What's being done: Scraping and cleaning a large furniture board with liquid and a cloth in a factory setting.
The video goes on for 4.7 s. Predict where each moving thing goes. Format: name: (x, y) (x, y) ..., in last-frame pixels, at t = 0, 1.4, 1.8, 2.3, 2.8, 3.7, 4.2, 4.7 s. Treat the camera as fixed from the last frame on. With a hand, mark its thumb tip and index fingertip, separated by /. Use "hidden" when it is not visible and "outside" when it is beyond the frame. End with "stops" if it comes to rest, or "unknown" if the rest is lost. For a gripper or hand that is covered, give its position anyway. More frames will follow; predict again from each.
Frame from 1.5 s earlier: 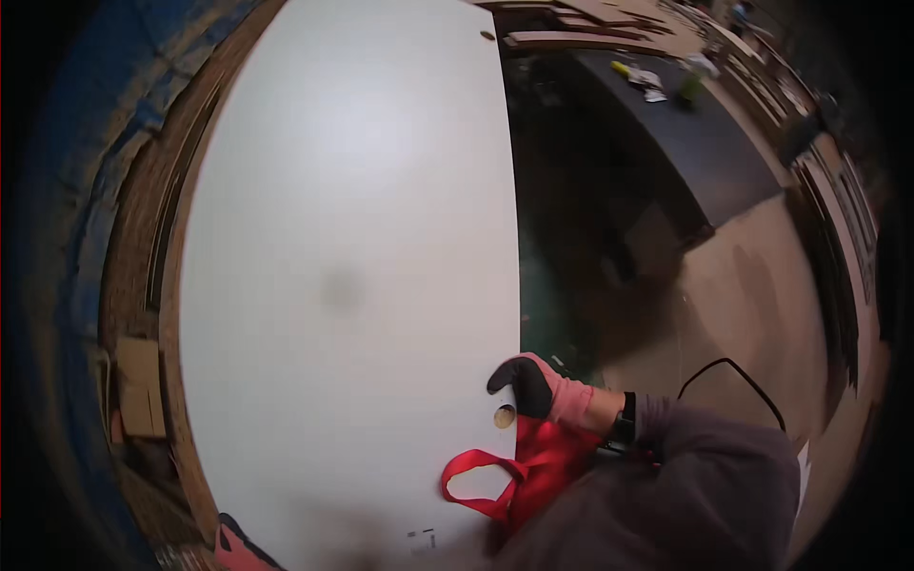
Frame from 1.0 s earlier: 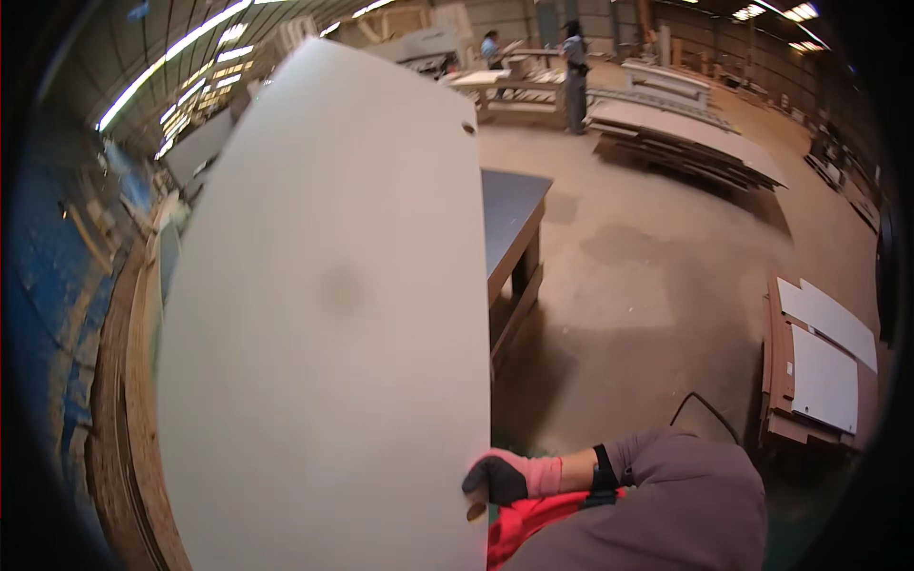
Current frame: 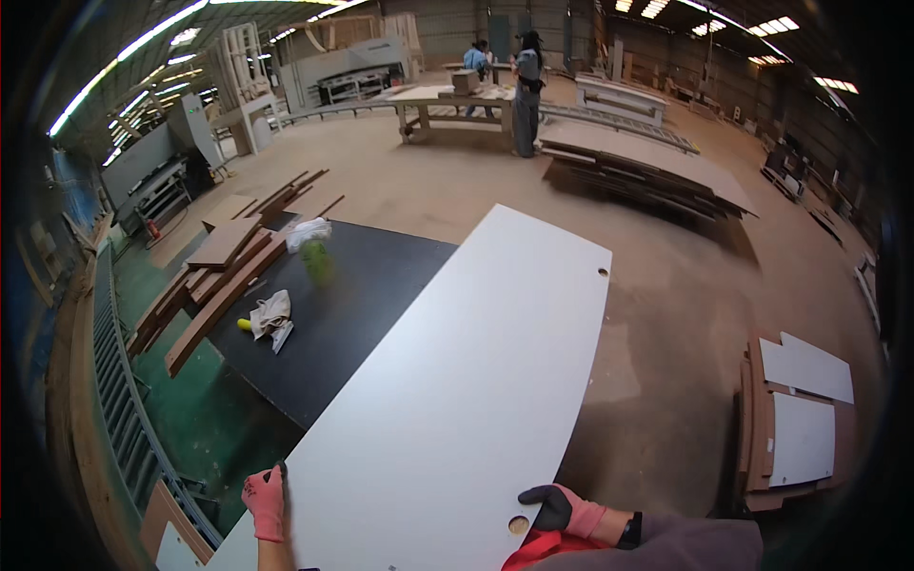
large white furniture board: (436, 435) (404, 348) (387, 386) (391, 389) (379, 391) (434, 294) (444, 322) (443, 319)
yellow-handled metal scraper: (260, 330) (260, 330) (260, 330) (252, 325) (227, 355) (480, 245) (541, 226) (534, 215)
left hand: (277, 467)/(274, 479) (317, 378)/(315, 375) (288, 342)/(280, 349) (288, 339)/(261, 346) (249, 357)/(249, 366) (373, 273)/(368, 262) (371, 283)/(358, 280) (371, 283)/(359, 279)
right hand: (523, 497)/(506, 493) (502, 353)/(500, 365) (500, 351)/(510, 365) (508, 356)/(518, 363) (508, 360)/(524, 367) (497, 274)/(481, 261) (560, 252)/(553, 244) (553, 239)/(546, 234)

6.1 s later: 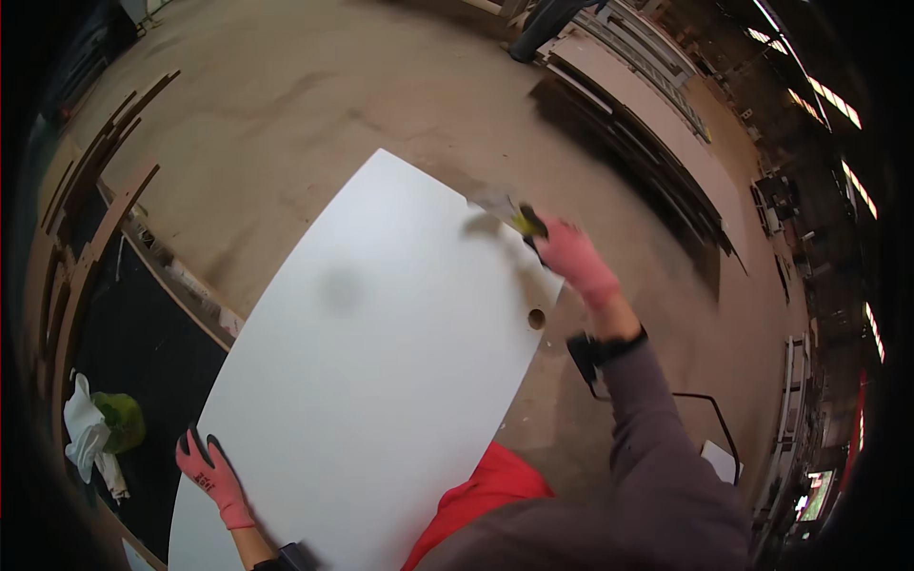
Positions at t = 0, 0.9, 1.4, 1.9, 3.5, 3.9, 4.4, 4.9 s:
yellow-handled metal scraper: (521, 223) (476, 209) (434, 175) (404, 152) (568, 291) (567, 282) (516, 228) (471, 194)
right hand: (530, 239)/(529, 211) (502, 221)/(481, 201) (462, 184)/(442, 175) (432, 152)/(425, 150) (581, 305)/(567, 281) (586, 295)/(566, 274) (547, 246)/(518, 234) (494, 204)/(482, 200)

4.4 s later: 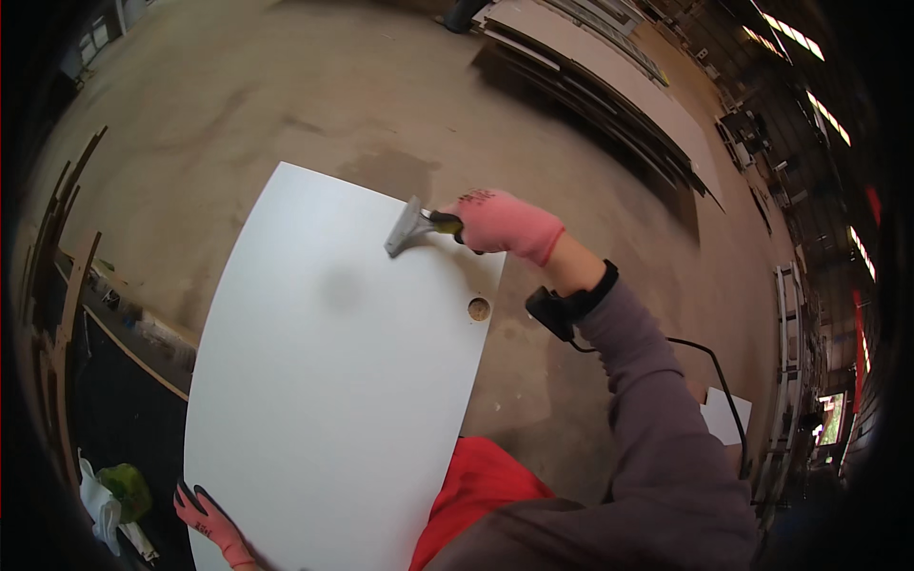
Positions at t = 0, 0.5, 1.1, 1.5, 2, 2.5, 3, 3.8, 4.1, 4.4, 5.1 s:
large white furniture board: (314, 485) (320, 486) (312, 481) (290, 550) outside (288, 535) (283, 522) (281, 504) (289, 513) (267, 530) (286, 498)
yellow-handled metal scraper: (444, 223) (387, 195) (171, 294) (199, 564) outside outside hidden hidden hidden hidden (138, 518)
left hand: (194, 494)/(176, 485) (199, 494)/(180, 485) (206, 485)/(185, 483) outside outside outside outside outside outside outside unknown
right hand: (481, 237)/(449, 227) (414, 201)/(402, 198) (209, 300)/(173, 276) (217, 556)/(191, 554) outside outside unknown

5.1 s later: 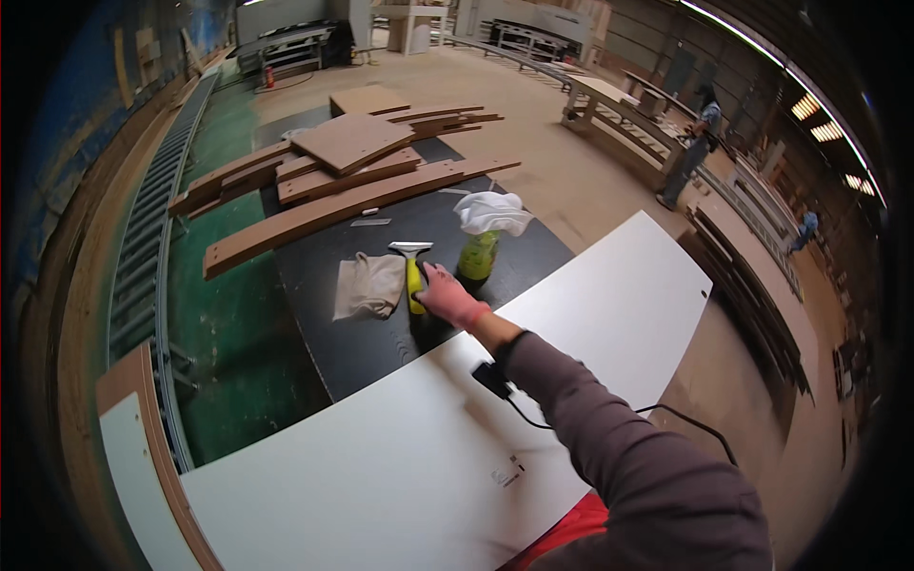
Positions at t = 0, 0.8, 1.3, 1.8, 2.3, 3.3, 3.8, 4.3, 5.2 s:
green plastic bottle with yellow cap: (478, 254) (447, 274) (458, 282) (503, 474) (583, 409) (605, 322) (595, 313) (572, 296) (558, 298)
white cleaning cloth: (493, 213) (486, 226) (677, 268) (558, 300) (636, 302) (646, 322) (591, 394) (647, 297) (628, 373)
left hand: outside (457, 289)/(435, 271) (397, 321)/(384, 309) (429, 547)/(380, 539) (487, 471)/(460, 444) (585, 333)/(569, 322) (554, 352)/(538, 315) (523, 335)/(494, 303) (508, 326)/(481, 295)
right hand: (416, 296)/(423, 264) (484, 234)/(479, 213) (685, 261)/(676, 260) (544, 307)/(545, 287) (627, 297)/(635, 287) (640, 322)/(648, 305) (590, 411)/(578, 386) (633, 304)/(636, 285) (629, 392)/(617, 366)

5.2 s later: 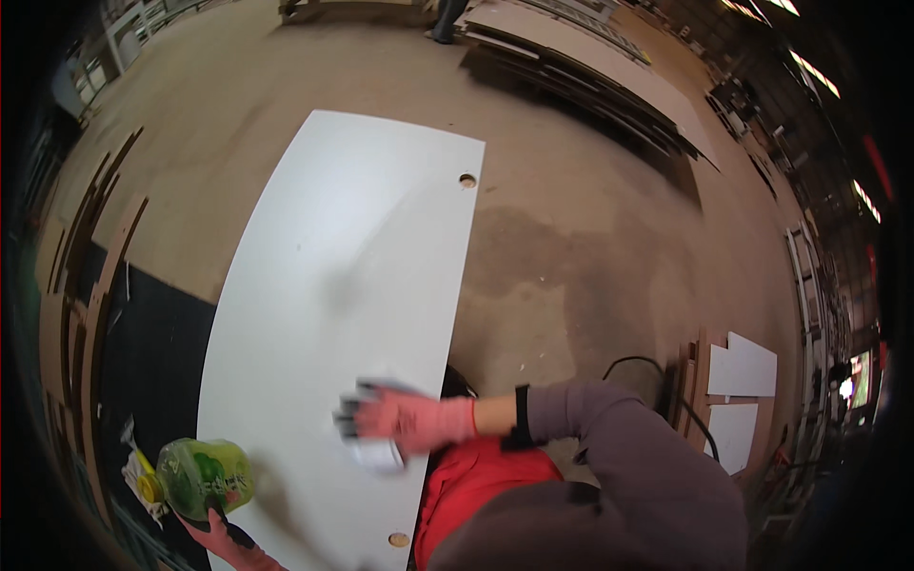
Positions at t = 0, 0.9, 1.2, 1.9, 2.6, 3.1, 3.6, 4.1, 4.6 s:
green plastic bottle with yellow cap: (200, 478) (230, 328) (234, 357) (231, 361) (312, 399) (413, 388) (370, 405) (338, 451) (315, 457)
white cleaning cloth: (374, 433) (473, 169) (444, 152) (270, 283) (263, 394) (265, 265) (288, 263) (281, 209) (229, 339)
left hand: (206, 507)/(174, 487) (228, 349)/(187, 335) (231, 378)/(186, 366) (240, 377)/(185, 391) (281, 406)/(270, 418) (396, 402)/(380, 394) (367, 420)/(343, 412) (339, 460)/(309, 466) (326, 472)/(291, 475)
right hand: (390, 455)/(352, 436) (470, 194)/(474, 172) (448, 169)/(430, 148) (279, 306)/(254, 291) (279, 417)/(251, 404) (265, 287)/(250, 264) (281, 295)/(262, 266) (282, 225)/(271, 198) (239, 356)/(218, 337)

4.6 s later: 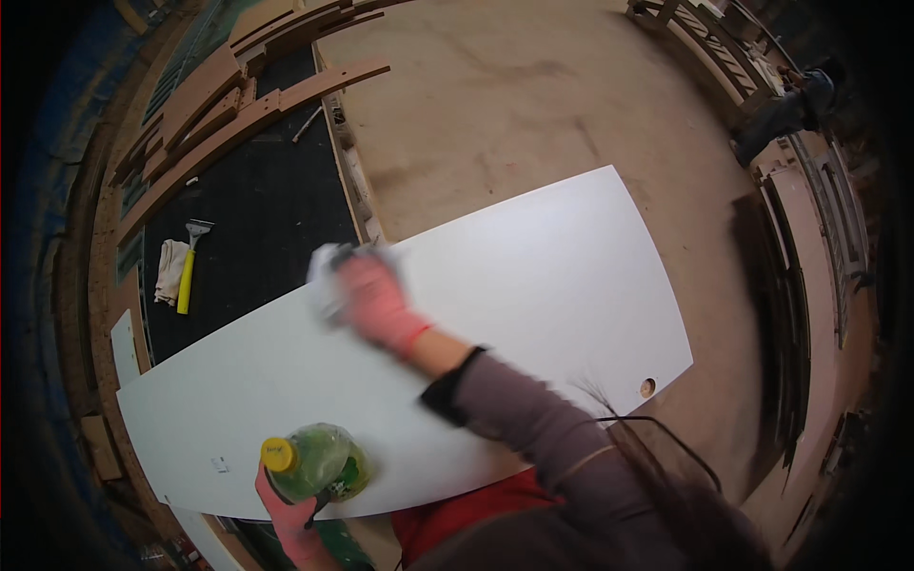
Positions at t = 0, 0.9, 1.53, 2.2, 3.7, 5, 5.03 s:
green plastic bottle with yellow cap: (316, 463) (311, 431) (298, 379) (304, 331) (327, 311) (309, 315) (304, 318)
white cleaning cloth: (343, 280) (444, 260) (501, 214) (527, 218) (498, 279) (502, 226) (534, 217)
left hand: (313, 489)/(285, 445) (314, 460)/(285, 416) (309, 406)/(284, 358) (310, 355)/(288, 318) (325, 335)/(313, 290) (303, 339)/(292, 293) (300, 341)/(287, 294)
right hand: (338, 302)/(335, 268) (426, 297)/(435, 259) (497, 231)/(508, 200) (525, 228)/(530, 203) (478, 312)/(493, 264) (485, 242)/(500, 206) (517, 232)/(535, 200)

